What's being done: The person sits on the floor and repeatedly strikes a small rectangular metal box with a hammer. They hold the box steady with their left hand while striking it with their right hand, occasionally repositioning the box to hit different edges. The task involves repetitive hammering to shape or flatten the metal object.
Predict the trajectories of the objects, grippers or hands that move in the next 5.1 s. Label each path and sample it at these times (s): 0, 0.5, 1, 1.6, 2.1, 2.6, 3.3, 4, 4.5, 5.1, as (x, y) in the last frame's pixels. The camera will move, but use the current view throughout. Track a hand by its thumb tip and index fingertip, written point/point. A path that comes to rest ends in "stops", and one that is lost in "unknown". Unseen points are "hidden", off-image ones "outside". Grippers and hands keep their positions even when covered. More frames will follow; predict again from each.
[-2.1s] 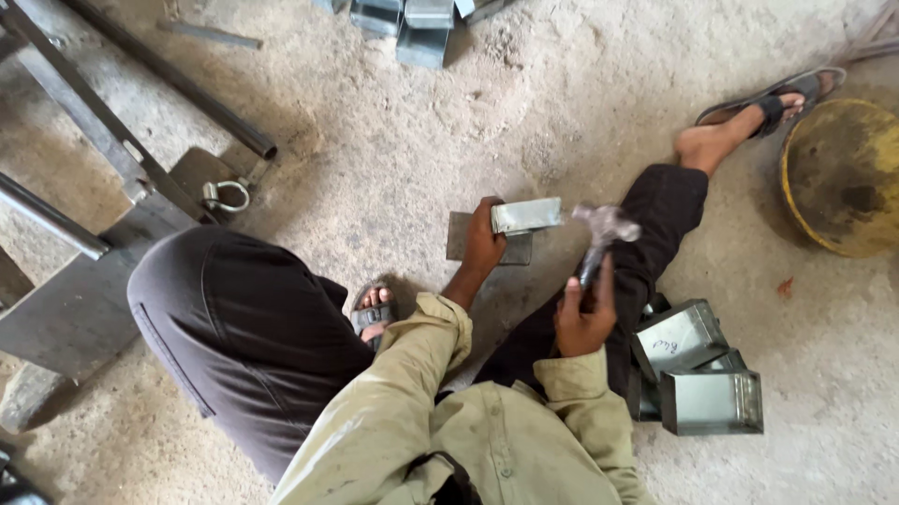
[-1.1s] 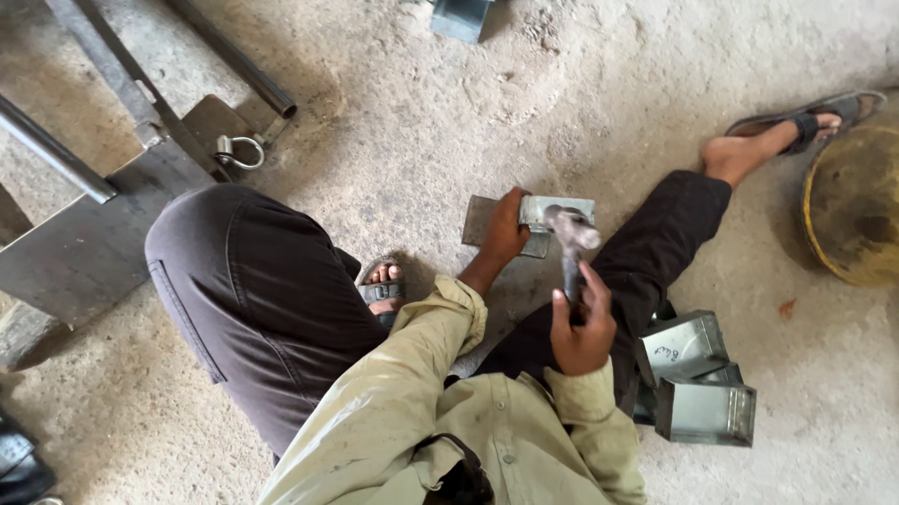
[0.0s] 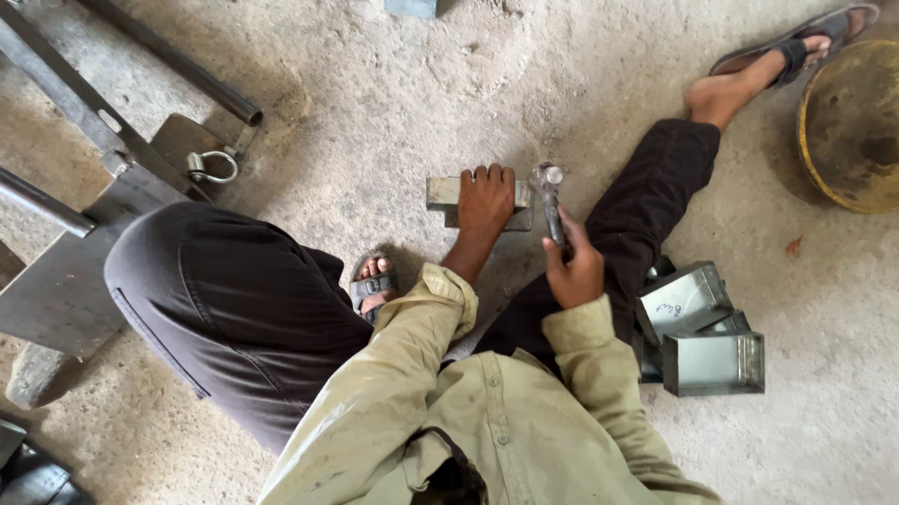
ball-peen hammer: (551, 205) (568, 199) (552, 214) (546, 213) (538, 231) (579, 225) (557, 239) (561, 248) (537, 267) (526, 268)
small rectangular sheet-metal box: (478, 194) (480, 193) (478, 193) (480, 196) (474, 183) (489, 195) (516, 184) (417, 223) (442, 179) (454, 176)
left hand: (506, 184)/(503, 180) (507, 182)/(505, 182) (506, 181)/(505, 181) (508, 187)/(507, 185) (496, 204)/(487, 190) (514, 172)/(496, 187) (479, 170)/(490, 180) (452, 198)/(431, 201) (405, 170)/(391, 169) (449, 183)/(433, 173)
right hand: (546, 239)/(562, 207) (558, 236)/(577, 208) (548, 247)/(562, 219) (544, 246)/(555, 218) (534, 261)/(547, 234) (564, 259)/(586, 237) (546, 285)/(570, 250) (550, 278)/(569, 253) (533, 305)/(546, 275) (523, 298)/(532, 273)

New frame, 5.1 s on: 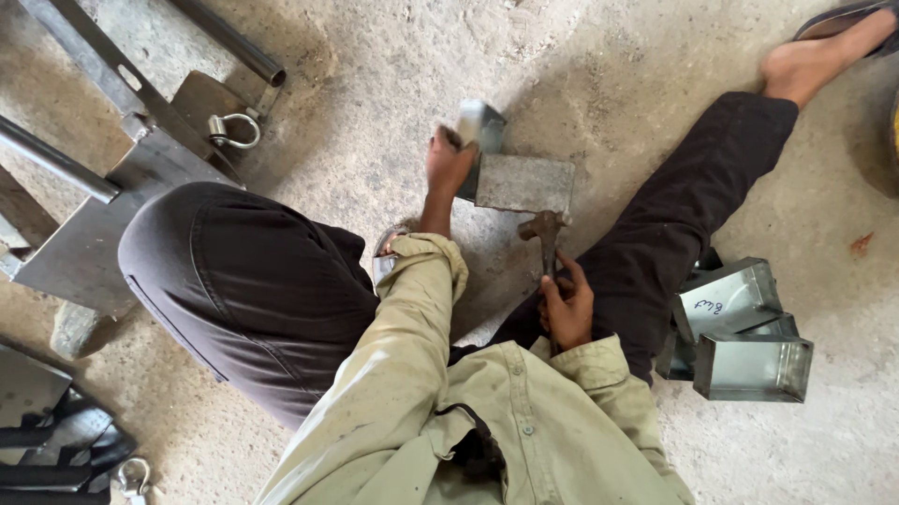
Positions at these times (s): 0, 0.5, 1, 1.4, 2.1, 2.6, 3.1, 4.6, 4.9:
ball-peen hammer: (548, 247) (537, 225) (531, 215) (518, 211) (508, 220) (506, 223) (501, 217) (552, 214) (554, 213)
small rectangular sheet-metal box: (478, 140) (489, 165) (493, 162) (496, 152) (495, 161) (498, 161) (493, 154) (436, 164) (432, 167)
left hand: (472, 147)/(456, 136) (495, 155)/(479, 129) (497, 158)/(484, 127) (496, 155)/(487, 130) (498, 151)/(488, 127) (494, 153)/(485, 130) (495, 154)/(484, 130) (415, 184)/(420, 176) (416, 190)/(415, 193)
right hand: (543, 278)/(554, 252) (530, 251)/(552, 223) (536, 246)/(547, 225) (528, 238)/(545, 237) (521, 238)/(539, 232) (514, 244)/(533, 238) (513, 242)/(532, 238) (552, 227)/(544, 247) (556, 227)/(542, 239)

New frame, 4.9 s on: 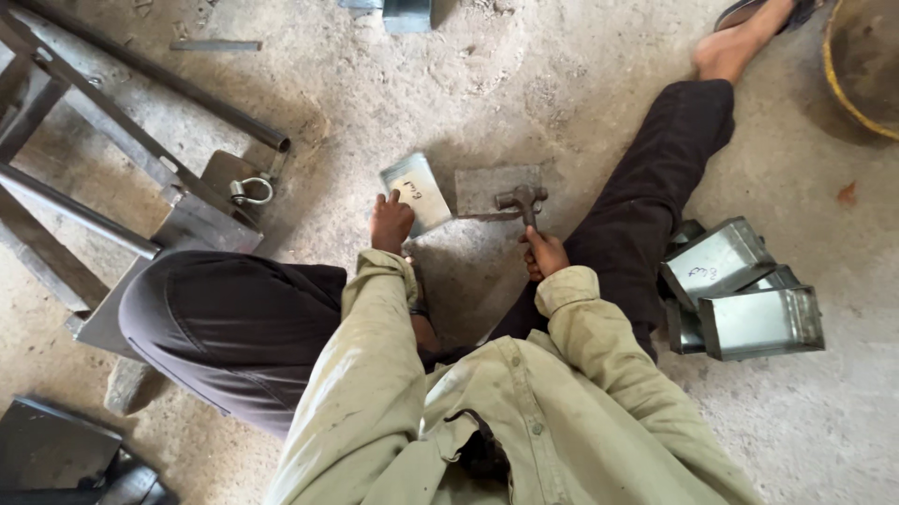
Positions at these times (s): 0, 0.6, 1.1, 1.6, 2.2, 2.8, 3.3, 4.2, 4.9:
ball-peen hammer: (527, 213) (539, 204) (567, 186) (545, 215) (548, 212) (522, 204) (547, 211) (556, 150) (550, 164)
small rectangular sheet-metal box: (416, 194) (475, 187) (464, 192) (460, 188) (468, 194) (479, 186) (482, 165) stops
left hand: (404, 217)/(405, 219) (482, 165)/(480, 169) (493, 166)/(482, 177) (492, 167)/(482, 165) (446, 181)/(449, 152) (459, 183)/(459, 149) (450, 165)/(452, 145) (455, 183)/(457, 164) (454, 178)/(455, 159)
right hand: (530, 225)/(522, 240) (535, 222)/(532, 224) (553, 226)/(559, 211) (537, 243)/(546, 229) (536, 238)/(549, 222) (520, 235)/(532, 208) (539, 241)/(547, 228) (548, 202)/(561, 175) (548, 213)/(560, 186)

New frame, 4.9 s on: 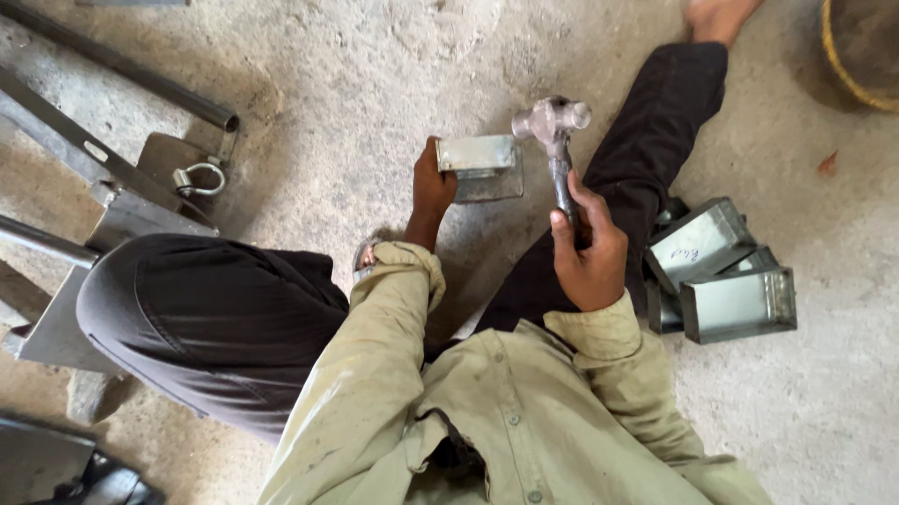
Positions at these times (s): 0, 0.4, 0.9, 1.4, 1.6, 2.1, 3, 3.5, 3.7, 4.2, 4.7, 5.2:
ball-peen hammer: (558, 156) (549, 164) (544, 182) (569, 172) (533, 182) (553, 162) (545, 172) (561, 192) (546, 193) (539, 166) (545, 176) (547, 172)
right hand: (558, 210)/(570, 179) (551, 221)/(565, 189) (544, 236)/(556, 204) (563, 236)/(576, 204) (541, 227)/(551, 199) (556, 210)/(572, 179) (547, 235)/(559, 205) (557, 243)/(573, 213) (550, 235)/(563, 205) (546, 211)/(557, 181) (545, 224)/(557, 196) (543, 226)/(553, 205)

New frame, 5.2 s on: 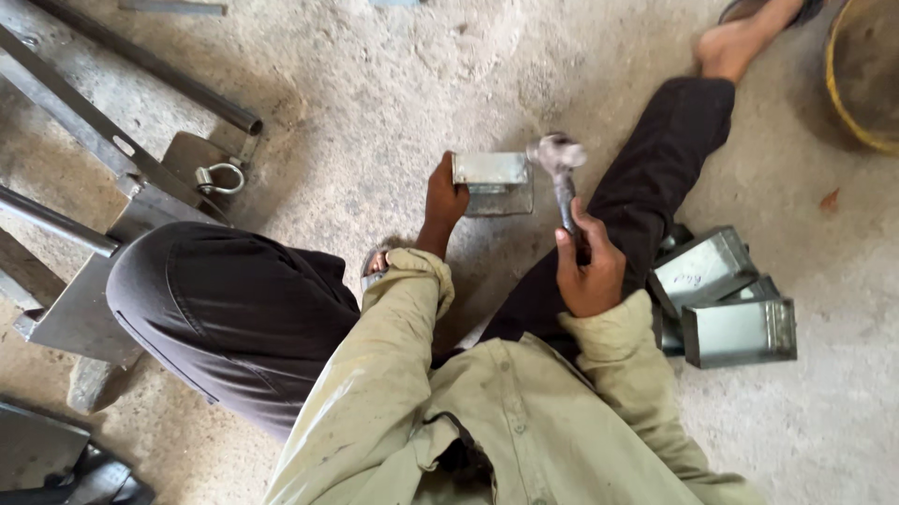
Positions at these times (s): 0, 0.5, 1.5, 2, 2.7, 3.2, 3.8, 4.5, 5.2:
ball-peen hammer: (563, 184) (558, 175) (558, 209) (571, 181) (554, 164) (539, 171) (565, 191) (544, 172) (511, 201)
small rectangular sheet-metal box: (490, 171) (486, 173) (473, 166) (478, 185) (476, 185) (478, 188) (524, 154) stops
left hand: (456, 184)/(453, 154) (456, 181)/(455, 153) (496, 151)/(487, 156) (496, 155)/(484, 175) (499, 154)/(488, 176) (499, 154)/(489, 177) (486, 151)/(501, 163) (489, 166)/(499, 161) (491, 166)/(499, 159)
right hand: (557, 235)/(568, 216) (555, 218)/(568, 196) (551, 240)/(563, 221) (561, 228)/(577, 202) (549, 212)/(559, 188) (543, 210)/(551, 187) (555, 249)/(573, 217) (536, 239)/(550, 213) (525, 248)/(533, 225)

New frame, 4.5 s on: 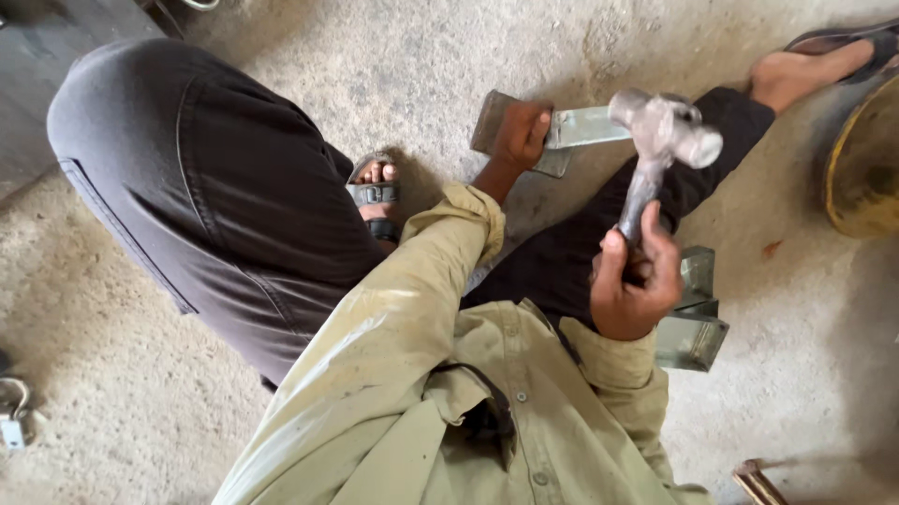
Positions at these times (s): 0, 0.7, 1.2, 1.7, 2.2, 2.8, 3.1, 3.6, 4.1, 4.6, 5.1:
ball-peen hammer: (649, 168) (588, 182) (662, 190) (569, 181) (578, 187) (598, 179) (588, 171) (593, 183) (596, 179) (584, 181) (630, 176)
small rectangular sheet-metal box: (586, 128) (586, 124) (526, 128) (523, 132) (506, 123) (526, 133) (527, 134) (523, 97) (501, 140) (495, 152) (524, 128)
left hand: (544, 120)/(549, 115) (543, 119)/(548, 112) (578, 119)/(554, 128) (567, 109)/(537, 125) (534, 144)/(540, 122) (501, 110)/(528, 75) (497, 113)/(525, 73) (509, 119)/(570, 97) (511, 147)/(553, 114) (513, 126)/(547, 111) (546, 131)/(563, 109)
right hand: (608, 236)/(632, 214) (585, 239)/(601, 217) (625, 246)/(646, 226) (553, 218)/(568, 206) (562, 214)/(576, 203) (574, 209)/(592, 202) (569, 204)/(583, 198) (569, 211)/(586, 204) (573, 216)/(590, 205) (570, 216)/(587, 205) (600, 222)/(617, 211)

